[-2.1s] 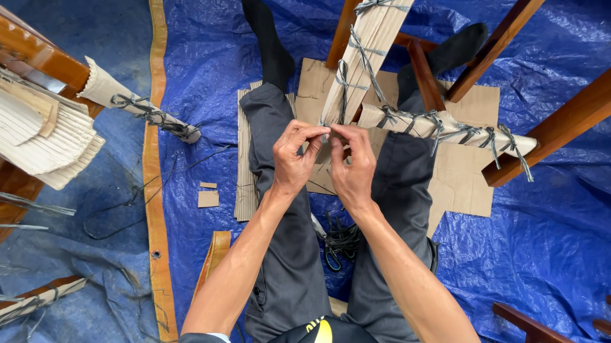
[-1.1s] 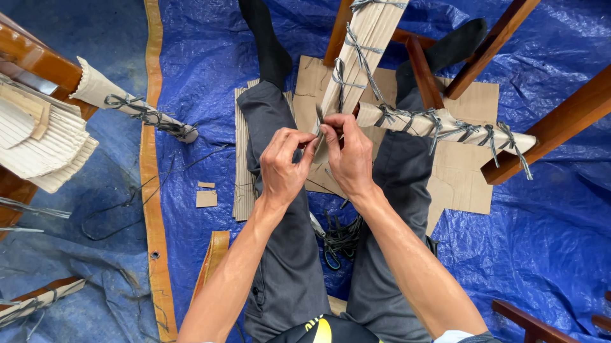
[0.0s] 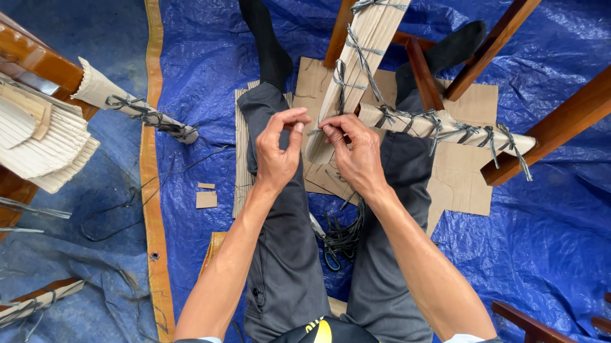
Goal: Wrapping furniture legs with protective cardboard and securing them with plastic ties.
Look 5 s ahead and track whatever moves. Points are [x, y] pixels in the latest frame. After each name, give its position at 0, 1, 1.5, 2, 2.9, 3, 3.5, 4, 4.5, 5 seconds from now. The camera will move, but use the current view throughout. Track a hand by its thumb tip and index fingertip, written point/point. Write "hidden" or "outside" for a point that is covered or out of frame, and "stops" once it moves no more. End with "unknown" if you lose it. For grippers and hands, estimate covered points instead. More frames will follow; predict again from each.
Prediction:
bundle of gray plastic ties: [344, 233] [344, 233] [344, 233] [344, 233] [354, 192] [352, 190] [357, 197] [347, 199] [348, 203] [349, 205]
gray plastic tie: [318, 131] [325, 127] [335, 122] [329, 130] [339, 127] stops
left hand: [304, 125]/[307, 114] [320, 131]/[317, 123] [321, 128]/[330, 118] [318, 125]/[319, 118] [327, 194]/[329, 187] [328, 196]/[330, 190] [332, 183]/[331, 179] [319, 169]/[320, 170] [290, 161]/[298, 157] [253, 163]/[265, 164]
right hand: [327, 127]/[324, 124] [325, 134]/[329, 124] [334, 130]/[338, 127] [331, 134]/[339, 134] [340, 205]/[346, 197] [339, 202]/[345, 195] [355, 197]/[362, 192] [344, 202]/[348, 195] [347, 203]/[348, 199] [348, 200]/[351, 200]

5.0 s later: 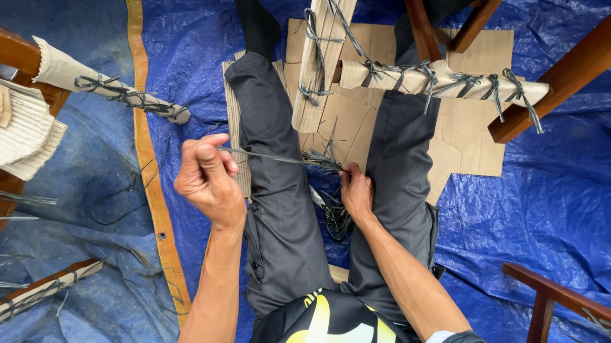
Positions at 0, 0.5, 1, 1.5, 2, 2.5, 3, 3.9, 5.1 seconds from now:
bundle of gray plastic ties: [336, 176] [314, 195] stops
gray plastic tie: [263, 155] [326, 124] [367, 104] [294, 83] [295, 89] [295, 95] [342, 139] [279, 119] [299, 116]
left hand: [206, 142]/[225, 141] [296, 159]/[308, 161] [281, 105]/[292, 109] [290, 82]/[300, 85] [296, 79]/[314, 88] [286, 97]/[284, 91] [284, 106]/[279, 109] [306, 138]/[300, 138] [273, 111]/[282, 111]
right hand: [342, 171]/[346, 170] [327, 171]/[311, 162] [367, 114]/[359, 117] [328, 104]/[324, 103] [332, 99]/[330, 97] [337, 98]/[335, 94] [339, 131]/[330, 118] [306, 133]/[293, 113] [309, 126]/[314, 124]

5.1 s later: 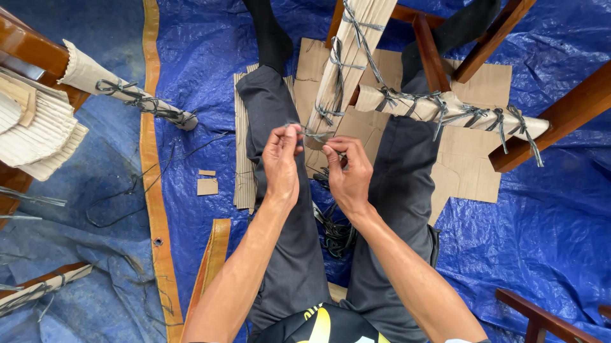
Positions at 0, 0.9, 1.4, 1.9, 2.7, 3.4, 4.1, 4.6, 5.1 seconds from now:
brown cardboard sheet: [444, 187] [444, 187] [444, 187] [444, 187] [444, 187] [444, 187] [444, 187] [430, 195] [493, 232]
left hand: [290, 130]/[298, 130] [277, 108]/[281, 111] [298, 120]/[297, 121] [311, 132]/[310, 138] [308, 136]/[309, 140] [309, 135]/[309, 130] [292, 133]/[290, 118] [291, 200]/[290, 192] [302, 204]/[303, 195]
right hand: [325, 147]/[330, 146] [319, 143]/[336, 136] [327, 145]/[331, 149] [319, 151]/[315, 157] [316, 142]/[311, 147] [320, 143]/[328, 137] [392, 178]/[396, 177] [420, 208]/[440, 218] [516, 260]/[514, 255]

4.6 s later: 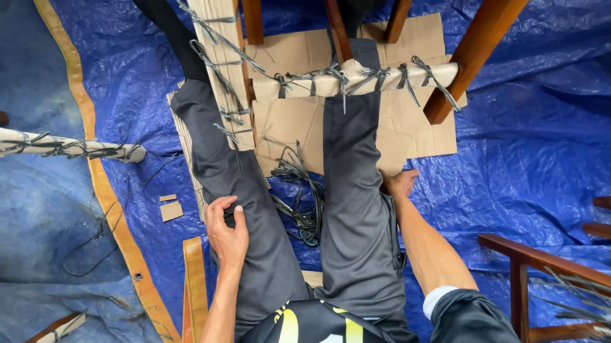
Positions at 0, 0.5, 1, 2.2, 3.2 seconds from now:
brown cardboard sheet: [393, 154] [447, 176] [537, 222] [437, 242] [433, 238]
left hand: [237, 206]/[233, 199] [249, 206]/[246, 198] [413, 227]/[397, 191] [423, 246]/[401, 202] [411, 240]/[398, 216]
right hand: [392, 169]/[414, 172] [480, 196]/[479, 191] outside [466, 246]/[464, 232] [435, 264]/[425, 242]

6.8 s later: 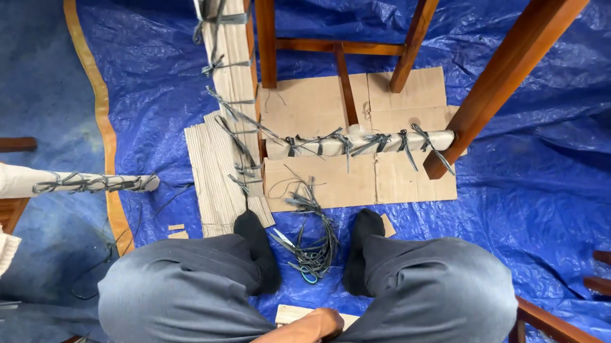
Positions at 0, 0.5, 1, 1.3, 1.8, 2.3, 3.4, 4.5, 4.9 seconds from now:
bundle of gray plastic ties: [317, 233] [317, 233] [317, 233] [300, 222] [354, 256] [346, 196] [431, 140] [405, 145] [404, 151]
gray plastic tie: hidden hidden hidden hidden hidden hidden hidden [381, 73] [363, 49]
left hand: [310, 329]/[307, 325] [328, 317]/[324, 314] [332, 255]/[328, 252] [334, 229]/[321, 218] [358, 253]/[355, 248] [349, 195]/[348, 189] [394, 106]/[380, 107] [384, 107]/[379, 111] [374, 78]/[372, 85]

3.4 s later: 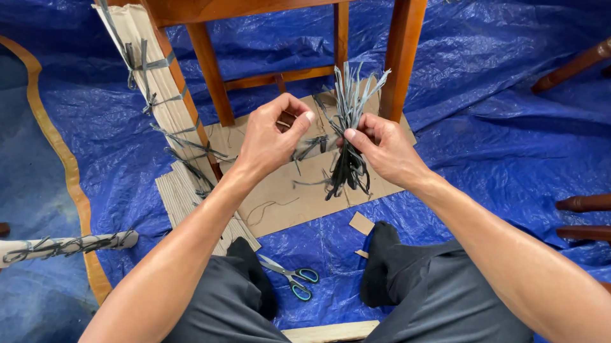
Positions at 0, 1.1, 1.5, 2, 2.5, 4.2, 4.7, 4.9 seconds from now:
bundle of gray plastic ties: [349, 133] [330, 142] [333, 148] [351, 173] [389, 215] stops
gray plastic tie: hidden [301, 94] [279, 80] [241, 79] [322, 97] [444, 141] [426, 77] hidden
left hand: [314, 115]/[307, 119] [309, 118]/[310, 123] [294, 99]/[296, 104] [209, 54]/[213, 56] [327, 118]/[330, 120] [369, 328]/[365, 323] [368, 193]/[364, 191] [335, 225]/[330, 219]
right hand: [348, 130]/[345, 136] [335, 144]/[332, 143] [332, 159]/[342, 166] [357, 185]/[365, 181] [352, 159]/[344, 134] [441, 74]/[426, 76] [426, 61]/[425, 60] [433, 78]/[433, 72]

